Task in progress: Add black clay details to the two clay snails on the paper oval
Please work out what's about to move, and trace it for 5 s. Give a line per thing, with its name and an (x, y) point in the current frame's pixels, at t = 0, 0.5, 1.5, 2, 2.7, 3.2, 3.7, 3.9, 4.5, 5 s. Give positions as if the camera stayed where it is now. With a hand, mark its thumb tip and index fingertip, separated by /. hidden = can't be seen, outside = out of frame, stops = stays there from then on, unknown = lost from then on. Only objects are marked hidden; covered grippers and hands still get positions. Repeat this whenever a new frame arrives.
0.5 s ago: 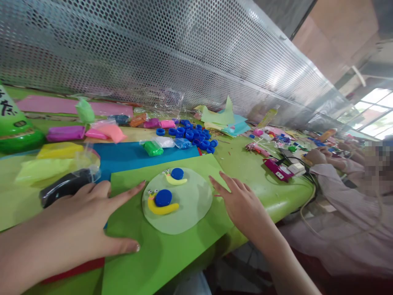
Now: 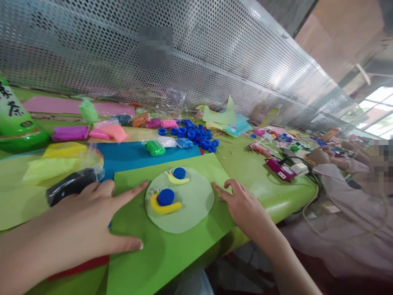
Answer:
thin pink sculpting tool: hidden hidden (244, 195) (242, 246) (227, 247) (232, 249) (233, 256) (227, 262) (227, 259) (235, 258)
left hand: (136, 233)/(137, 183) (135, 228)/(132, 182) (137, 232)/(139, 183) (170, 229)/(164, 169) (166, 258)/(183, 189) (157, 246)/(189, 196) (159, 238)/(193, 201) (162, 254)/(196, 208) (162, 252)/(200, 211) (172, 259)/(203, 208)
right hand: (223, 199)/(219, 189) (224, 197)/(219, 185) (225, 188)/(226, 188) (223, 224)/(220, 227) (211, 218)/(208, 230) (210, 229)/(211, 233) (212, 239)/(212, 236) (209, 246)/(210, 243) (209, 237)/(208, 239) (212, 241)/(210, 238)

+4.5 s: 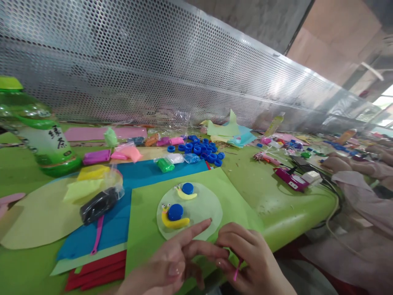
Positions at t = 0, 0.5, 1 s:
thin pink sculpting tool: (236, 272) (243, 269) (257, 282)
left hand: (178, 261)/(210, 224) (186, 266)/(211, 221) (169, 262)/(204, 215)
right hand: (219, 249)/(218, 252) (221, 252)/(220, 250) (224, 258)/(226, 265)

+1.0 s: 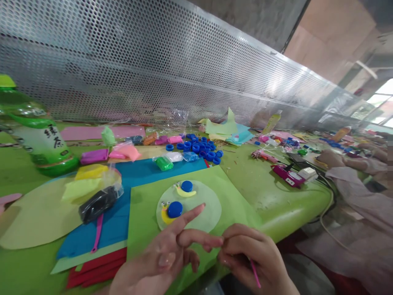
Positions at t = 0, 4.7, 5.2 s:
thin pink sculpting tool: (255, 273) (233, 246) (235, 240)
right hand: (223, 252)/(225, 258) outside/(210, 218) (210, 289)/(210, 213)

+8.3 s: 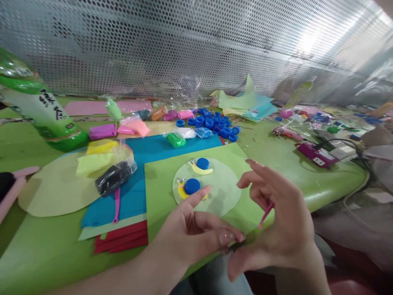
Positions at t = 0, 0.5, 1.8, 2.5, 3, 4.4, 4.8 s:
thin pink sculpting tool: (266, 213) (300, 252) (305, 229) (308, 229) (298, 222) (288, 253) hidden
left hand: (238, 230)/(202, 190) (227, 211)/(200, 180) (226, 258)/(221, 179) (220, 244)/(240, 192) (224, 243)/(224, 188) (244, 243)/(240, 243) (237, 238)/(230, 214)
right hand: (233, 277)/(252, 160) (240, 221)/(238, 206) (260, 245)/(257, 190) (255, 248)/(258, 183) (256, 259)/(263, 176) (246, 241)/(245, 228) (255, 250)/(237, 241)

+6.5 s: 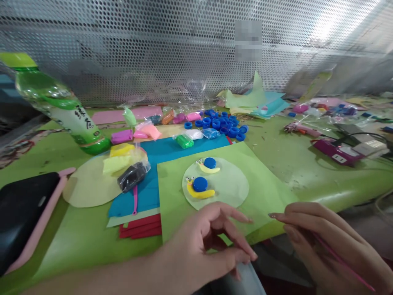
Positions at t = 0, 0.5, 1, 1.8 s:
thin pink sculpting tool: (341, 261) (330, 243) (335, 211) (225, 136)
right hand: (283, 221)/(275, 221) (275, 222)/(265, 210) (300, 183)/(260, 192) (212, 127)/(204, 140)

